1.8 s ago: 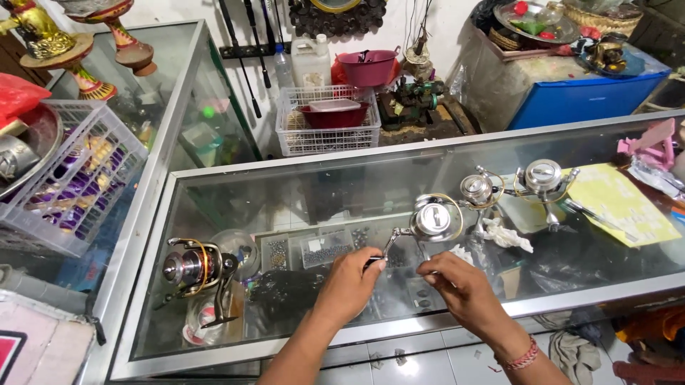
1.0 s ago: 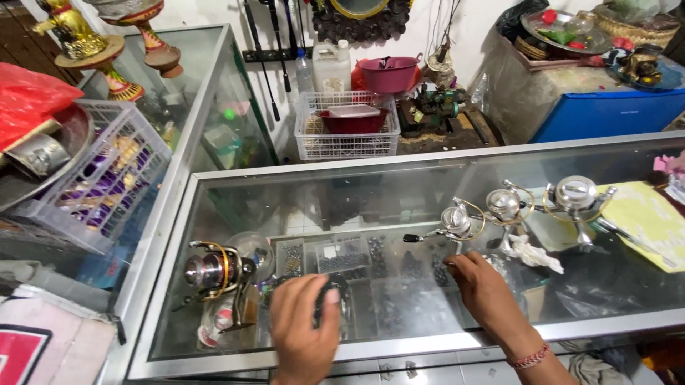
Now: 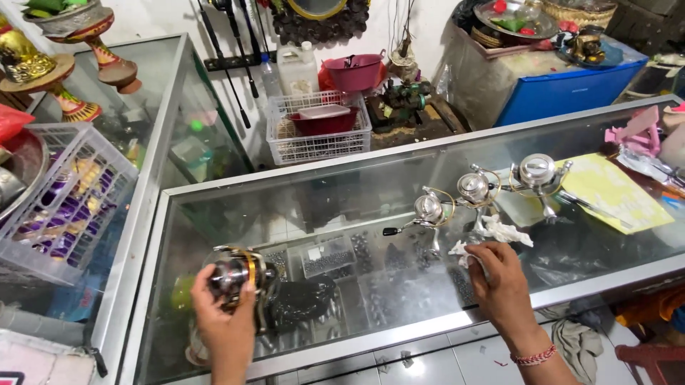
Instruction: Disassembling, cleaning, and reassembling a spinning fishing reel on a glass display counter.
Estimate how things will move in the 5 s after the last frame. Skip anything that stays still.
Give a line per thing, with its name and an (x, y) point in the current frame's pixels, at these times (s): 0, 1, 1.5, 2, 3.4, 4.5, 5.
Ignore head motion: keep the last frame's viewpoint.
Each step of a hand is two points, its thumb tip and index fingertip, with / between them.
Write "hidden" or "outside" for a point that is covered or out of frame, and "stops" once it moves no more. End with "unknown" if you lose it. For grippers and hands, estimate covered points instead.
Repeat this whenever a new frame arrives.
dark spinning reel with gold bail: (248, 280) (339, 253) (338, 255) (342, 254) (339, 253) (336, 238) (335, 238)
red and silver reel spool: (228, 280) (325, 254) (327, 256) (329, 256) (326, 255) (319, 237) (318, 237)
round drag knob: (217, 282) (318, 255) (317, 256) (317, 259) (318, 255) (310, 237) (308, 236)
small crumpled white tissue: (462, 252) (429, 289) (363, 291) (363, 293) (360, 293) (348, 298) (348, 298)
left hand: (251, 291)/(215, 268) (322, 283)/(314, 261) (318, 260)/(320, 253) (304, 265)/(318, 250) (322, 274)/(331, 260) (299, 246)/(304, 248) (301, 248)/(309, 246)
right hand: (472, 262)/(468, 248) (431, 295)/(423, 282) (382, 302)/(357, 295) (375, 306)/(355, 300) (377, 306)/(354, 299) (362, 299)/(337, 287) (362, 301)/(337, 289)

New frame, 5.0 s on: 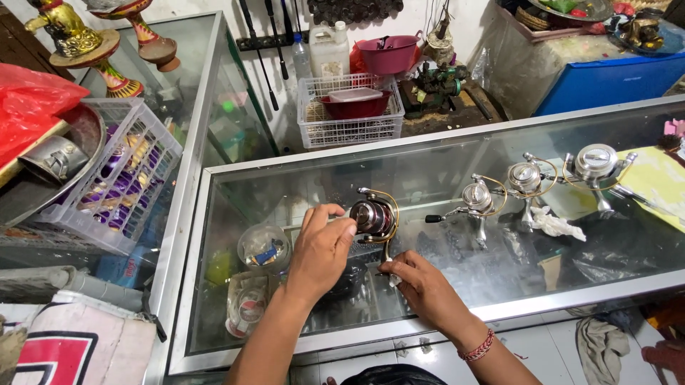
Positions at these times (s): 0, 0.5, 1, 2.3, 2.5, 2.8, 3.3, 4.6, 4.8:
round drag knob: (359, 216) (359, 215) (359, 214) (360, 214) (361, 216) (361, 215) (358, 216) (309, 238) hidden
left hand: (350, 227)/(355, 226) (357, 230)/(357, 238) (359, 230)/(367, 218) (343, 221)/(362, 215) (356, 226)/(365, 207) (361, 223)/(366, 203) (364, 224)/(364, 202) (321, 235)/(314, 216) (363, 230)/(357, 198)

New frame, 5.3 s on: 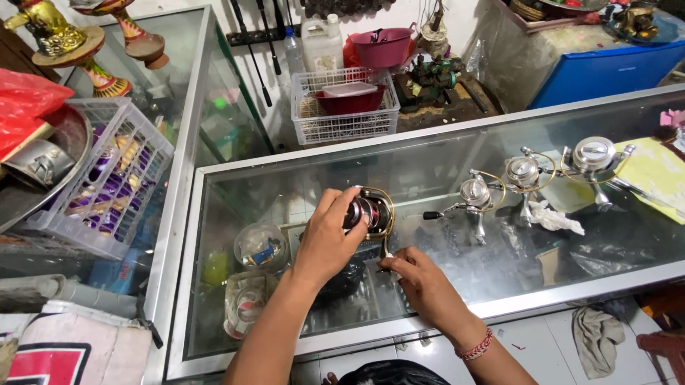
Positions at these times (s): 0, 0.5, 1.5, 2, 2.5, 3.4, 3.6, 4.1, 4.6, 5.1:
red and silver reel spool: (359, 213) (347, 218) (359, 262) (368, 271) (370, 273) (361, 283) (379, 289) (381, 286) (302, 237) (279, 230)
small crumpled white tissue: (394, 275) (406, 276) (433, 277) (440, 282) (433, 280) (421, 277) (397, 283) (376, 300) (409, 279) (431, 265)
left hand: (364, 217)/(358, 189) (335, 202)/(352, 187) (351, 228)/(382, 246) (351, 231)/(381, 246) (360, 238)/(370, 246) (385, 266)/(376, 256) (390, 268)/(388, 264) (386, 275)/(391, 268) (326, 237)/(313, 223) (299, 229)/(279, 218)
right hand: (404, 275)/(380, 265) (409, 277)/(385, 261) (441, 273)/(432, 255) (441, 283)/(448, 266) (372, 302)/(371, 296) (408, 282)/(409, 277) (404, 293)/(403, 286) (391, 310)/(379, 304) (433, 268)/(427, 261) (469, 243)/(460, 229)

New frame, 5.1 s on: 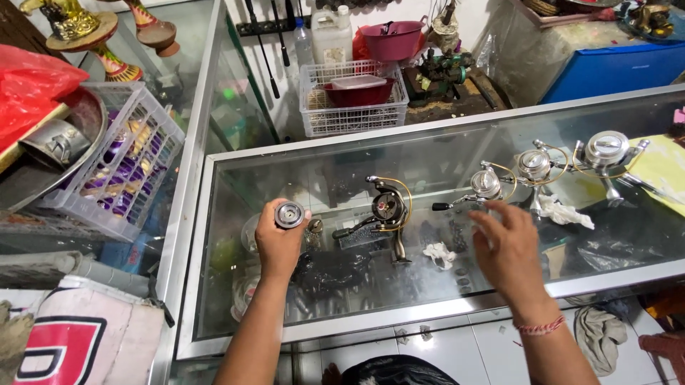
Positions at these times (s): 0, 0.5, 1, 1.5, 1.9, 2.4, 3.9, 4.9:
red and silver reel spool: (289, 215) (293, 218) (295, 219) (298, 216) (299, 213) (307, 215) (295, 214) (295, 214)
left hand: (308, 215)/(289, 203) (312, 217)/(293, 206) (318, 223)/(293, 200) (327, 229)/(330, 216) (319, 227)/(323, 219) (325, 221)/(323, 211) (383, 207)/(384, 195) (336, 182)/(338, 199)
right hand: (478, 232)/(470, 218) (482, 227)/(480, 217) (487, 219)/(487, 210) (404, 276)/(403, 253) (401, 266)/(397, 252) (415, 262)/(405, 248) stops

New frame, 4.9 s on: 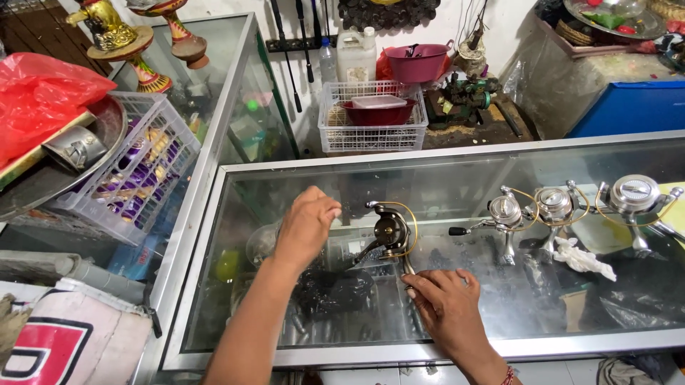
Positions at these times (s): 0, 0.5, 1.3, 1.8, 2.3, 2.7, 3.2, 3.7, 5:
dark spinning reel with gold bail: (391, 232) (389, 232) (389, 232) (389, 233) (391, 232) (391, 236) (410, 253) (422, 240) (356, 288)
tiny red washer: (338, 215) (331, 216) (319, 219) stops
left hand: (336, 208)/(337, 225) (301, 217)/(309, 224) (298, 221)/(309, 218) (352, 239)/(356, 227) (357, 268)/(358, 249) (354, 254)/(356, 247) (337, 251)/(345, 243) (381, 309)/(384, 314) (363, 299)/(369, 289)
right hand: (411, 294)/(403, 280) (408, 293)/(401, 280) (409, 293)/(400, 280) (407, 295)/(401, 280) (405, 295)/(401, 281) (411, 296)/(402, 300) (433, 321)/(457, 340) (453, 309)/(466, 335) (393, 310)/(399, 317)

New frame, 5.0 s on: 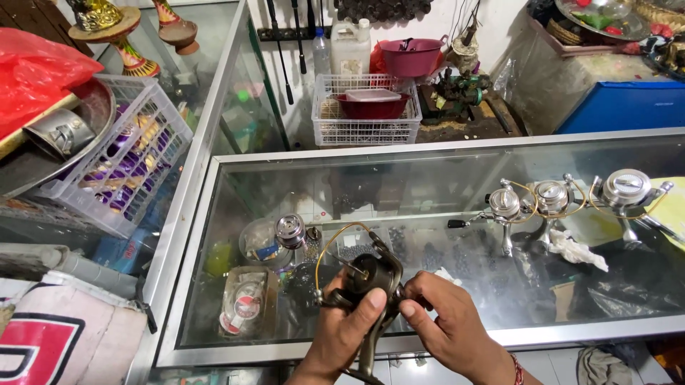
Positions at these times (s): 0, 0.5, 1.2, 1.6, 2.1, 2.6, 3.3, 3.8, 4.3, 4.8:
dark spinning reel with gold bail: (369, 281) (369, 280) (371, 273) (371, 267) (376, 265) (375, 262) (379, 260) (369, 263) (378, 267) (382, 260)
left hand: (378, 292)/(380, 283) (385, 292)/(380, 273) (375, 280)/(390, 274) (375, 271)/(391, 265) (383, 267)/(395, 261) (371, 264)/(382, 256) (381, 262)/(400, 260) (369, 261)/(375, 281) (386, 268)/(404, 268) (394, 262)/(408, 255)
right hand: (407, 303)/(411, 310) (404, 294)/(413, 306) (398, 308)/(394, 277) (413, 284)/(398, 277) (403, 280)/(404, 274) (412, 277)/(397, 269) (396, 281)/(407, 275) (396, 283)/(395, 268) (399, 301)/(407, 282) (405, 281)/(411, 272)

